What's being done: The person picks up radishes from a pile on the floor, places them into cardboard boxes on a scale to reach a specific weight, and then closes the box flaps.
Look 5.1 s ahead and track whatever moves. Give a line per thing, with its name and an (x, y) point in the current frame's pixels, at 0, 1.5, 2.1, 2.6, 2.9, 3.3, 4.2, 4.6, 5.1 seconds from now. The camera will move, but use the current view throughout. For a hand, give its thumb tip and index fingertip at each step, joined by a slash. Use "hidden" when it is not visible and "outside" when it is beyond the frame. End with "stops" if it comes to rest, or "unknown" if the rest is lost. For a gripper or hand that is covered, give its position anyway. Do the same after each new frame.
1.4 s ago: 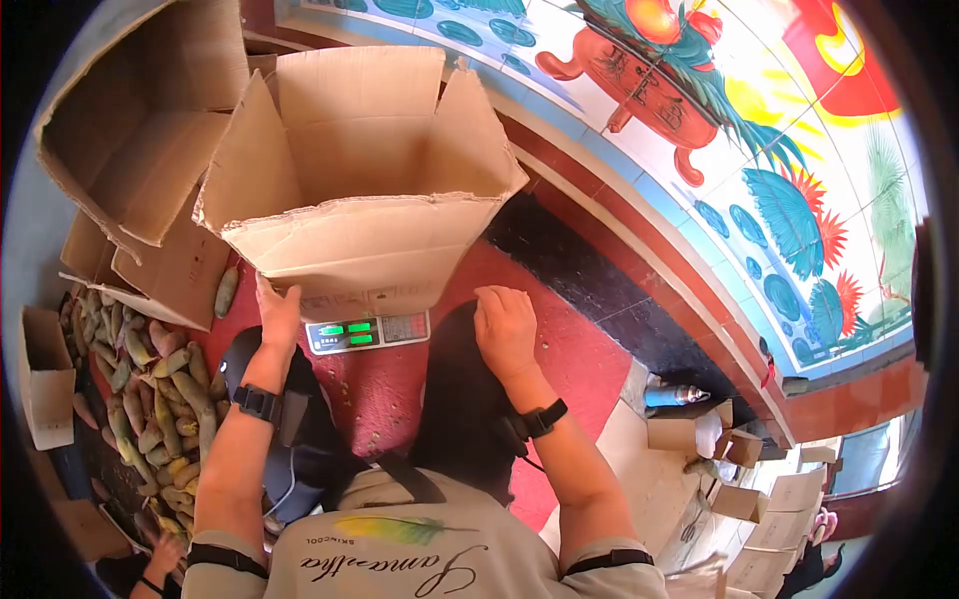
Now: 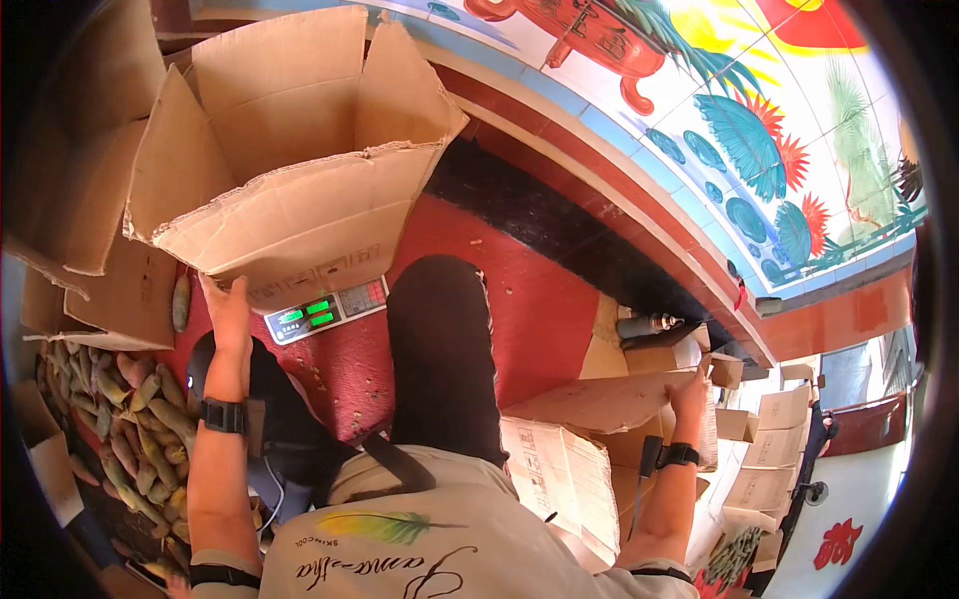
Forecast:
open cardboard box with pale flaps: (599, 464) (601, 363) (540, 364) (534, 315) hidden hidden hidden hidden hidden
thick green radish: hidden hidden hidden hidden hidden hidden (288, 456) (272, 474) (126, 400)
left hand: (240, 277)/(208, 257) (248, 278)/(207, 255) (184, 394)/(151, 388) (246, 483)/(233, 479) (254, 479)/(243, 475) (257, 475)/(251, 473) (280, 472)/(268, 468) (264, 470)/(251, 469) (126, 422)/(124, 427)
right hand: (672, 384)/(696, 369) (630, 263)/(636, 262) (586, 253)/(590, 238) (403, 264)/(395, 257) (377, 273)/(371, 267) (363, 277)/(360, 268) (349, 260)/(341, 231) (318, 196)/(319, 158) (318, 212)/(330, 189)

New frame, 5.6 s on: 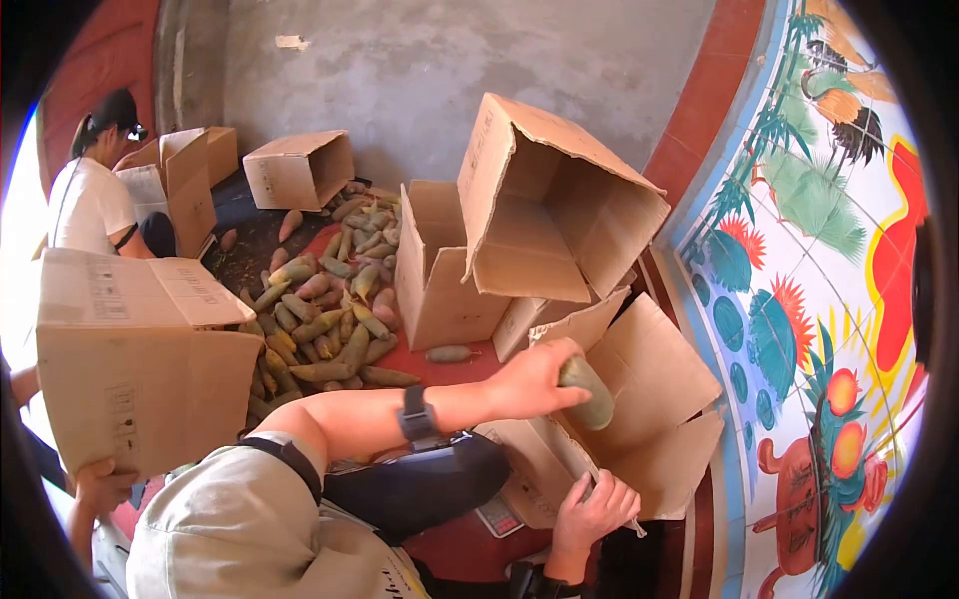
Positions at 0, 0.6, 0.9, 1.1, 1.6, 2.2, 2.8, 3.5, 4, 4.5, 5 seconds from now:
large open cardboard box with torn flaps: (607, 419) (606, 420) (605, 424) (608, 418) (598, 428) (585, 432) (591, 425) (593, 419) (599, 422) (598, 418) (589, 426)
yellow-green radish: hidden hidden hidden hidden hidden hidden hidden (431, 300) (556, 393) hidden hidden
left hand: (582, 393)/(575, 356) (575, 417)/(575, 405) (580, 404)/(576, 398) (552, 414)/(563, 398) (349, 347)/(353, 331) (285, 414)/(286, 402) (291, 419)/(292, 418) (400, 281)/(399, 304) (566, 370)/(559, 384) (546, 377)/(549, 378) (341, 326)/(341, 326)
right hand: (594, 473)/(604, 474) (599, 466)/(612, 465) (598, 459)/(604, 465) (591, 456)/(597, 464) (610, 459)/(616, 464) (592, 447)/(600, 450) (591, 451)/(598, 452) (588, 452)/(591, 450) (584, 452)/(589, 452) (590, 450)/(594, 449) (594, 453)/(601, 452)

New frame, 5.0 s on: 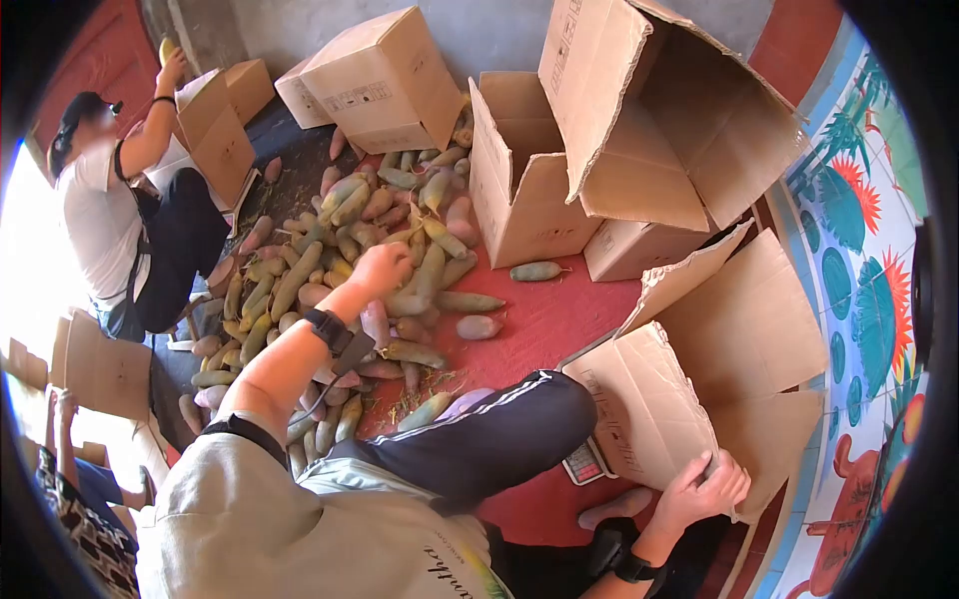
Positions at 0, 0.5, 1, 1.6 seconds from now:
pink-purple radish: (375, 322) (372, 314) (381, 316) (544, 298)
left hand: (410, 264)/(409, 263) (383, 332)/(366, 329) (395, 328)/(378, 332) (536, 310)/(545, 296)

